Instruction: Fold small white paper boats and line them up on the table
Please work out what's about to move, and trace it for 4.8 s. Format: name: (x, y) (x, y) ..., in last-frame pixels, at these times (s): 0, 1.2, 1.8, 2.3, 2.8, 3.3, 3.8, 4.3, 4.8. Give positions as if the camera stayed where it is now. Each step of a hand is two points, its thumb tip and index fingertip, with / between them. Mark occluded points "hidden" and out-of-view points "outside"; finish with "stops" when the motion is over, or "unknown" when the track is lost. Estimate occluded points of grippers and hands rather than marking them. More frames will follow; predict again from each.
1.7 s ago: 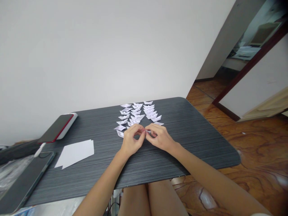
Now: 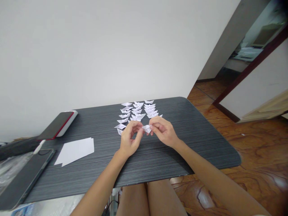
left hand: (143, 131)/(144, 127) (141, 133)/(146, 130) (144, 133)/(148, 131) (145, 132)/(147, 131) (146, 130)/(146, 124) (147, 132)/(146, 137) (145, 130)/(144, 136) (145, 132)/(146, 138) (142, 129)/(143, 134)
right hand: (151, 128)/(150, 127) (150, 133)/(145, 128) (152, 131)/(149, 133) (151, 130)/(152, 132) (148, 129)/(146, 128) (145, 132)/(146, 133) (146, 130)/(147, 133) (148, 131)/(149, 135) (149, 128)/(147, 131)

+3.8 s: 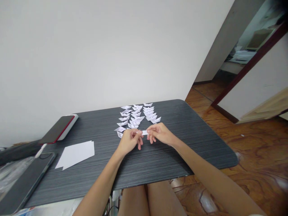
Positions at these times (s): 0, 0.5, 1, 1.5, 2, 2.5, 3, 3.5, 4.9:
small white paper boat: (144, 133) (145, 135) (144, 131) (144, 131) (129, 114) (115, 111) stops
white paper sheet: (78, 154) (78, 154) (78, 154) (78, 154) (78, 154) (78, 154) (87, 152) (85, 153) (143, 126)
left hand: (144, 133)/(144, 138) (144, 134)/(145, 140) (141, 131)/(142, 136) (140, 132)/(142, 132) (100, 122)/(104, 120) (90, 137)/(93, 135) (83, 162)/(86, 147) (74, 159)/(80, 154) (138, 124)/(138, 117)
right hand: (145, 132)/(146, 135) (147, 134)/(148, 137) (148, 130)/(146, 133) (149, 133)/(146, 134) (131, 114)/(131, 115) (118, 109)/(119, 110) (117, 110)/(117, 107) (132, 111)/(131, 110) (141, 121)/(138, 115)

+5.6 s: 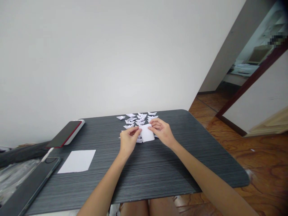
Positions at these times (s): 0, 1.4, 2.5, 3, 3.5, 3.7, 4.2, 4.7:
white paper sheet: (147, 133) (148, 135) (144, 130) (148, 132) (150, 135) (149, 134) (149, 132) (150, 138)
left hand: (141, 130)/(140, 127) (143, 130)/(143, 131) (137, 127)/(137, 127) (146, 132)/(146, 134) (143, 133)/(145, 136) (150, 138)/(149, 133) (151, 136)/(149, 129) (149, 135)/(150, 132)
right hand: (149, 128)/(150, 124) (149, 130)/(150, 131) (153, 138)/(151, 137) (152, 129)/(149, 129) (155, 131)/(153, 133) (154, 132)/(151, 132) (153, 131)/(151, 127) (151, 133)/(151, 133)

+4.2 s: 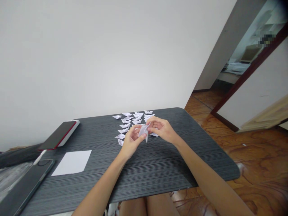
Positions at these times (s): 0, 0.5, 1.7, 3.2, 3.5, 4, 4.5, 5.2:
white paper sheet: (144, 131) (145, 137) (143, 136) (141, 133) (145, 132) (147, 132) (145, 126) (146, 129)
left hand: (146, 135)/(144, 128) (145, 134)/(145, 131) (142, 131)/(143, 130) (136, 129)/(136, 129) (140, 129)/(141, 125) (143, 134)/(143, 126) (140, 133)/(142, 131) (141, 132)/(143, 128)
right hand: (148, 130)/(146, 126) (147, 132)/(147, 132) (145, 131)/(146, 130) (142, 130)/(141, 130) (145, 129)/(144, 127) (146, 128)/(146, 127) (145, 131)/(145, 130) (144, 128)/(149, 130)

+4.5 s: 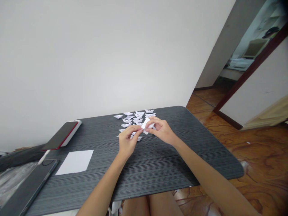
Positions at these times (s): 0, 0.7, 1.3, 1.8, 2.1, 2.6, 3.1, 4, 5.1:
white paper sheet: (146, 125) (147, 128) (147, 131) (146, 131) (144, 131) (146, 131) (148, 134) (148, 130) (147, 133)

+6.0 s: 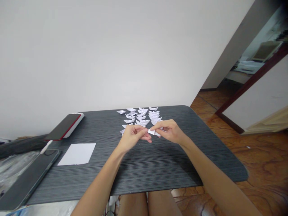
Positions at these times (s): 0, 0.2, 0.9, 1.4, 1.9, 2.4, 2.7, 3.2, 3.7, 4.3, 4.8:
white paper sheet: (153, 132) (154, 133) (151, 128) (152, 134) (150, 128) (147, 127) (148, 126) (152, 148) (158, 164) (154, 160) (155, 163)
left hand: (151, 131)/(150, 134) (150, 131)/(150, 133) (148, 132)/(150, 131) (150, 131)/(150, 138) (146, 127)/(150, 124) (145, 126)/(146, 123) (144, 126)/(143, 123) (149, 141)/(149, 141) (156, 170)/(158, 162) (156, 171)/(156, 167) (153, 167)/(156, 164)
right hand: (155, 130)/(150, 132) (156, 131)/(150, 132) (153, 128)/(150, 128) (150, 129)/(150, 135) (150, 122)/(148, 128) (146, 127)/(147, 125) (146, 128)/(147, 124) (150, 143)/(151, 140) (159, 169)/(153, 164) (160, 169)/(158, 168) (160, 167)/(156, 167)

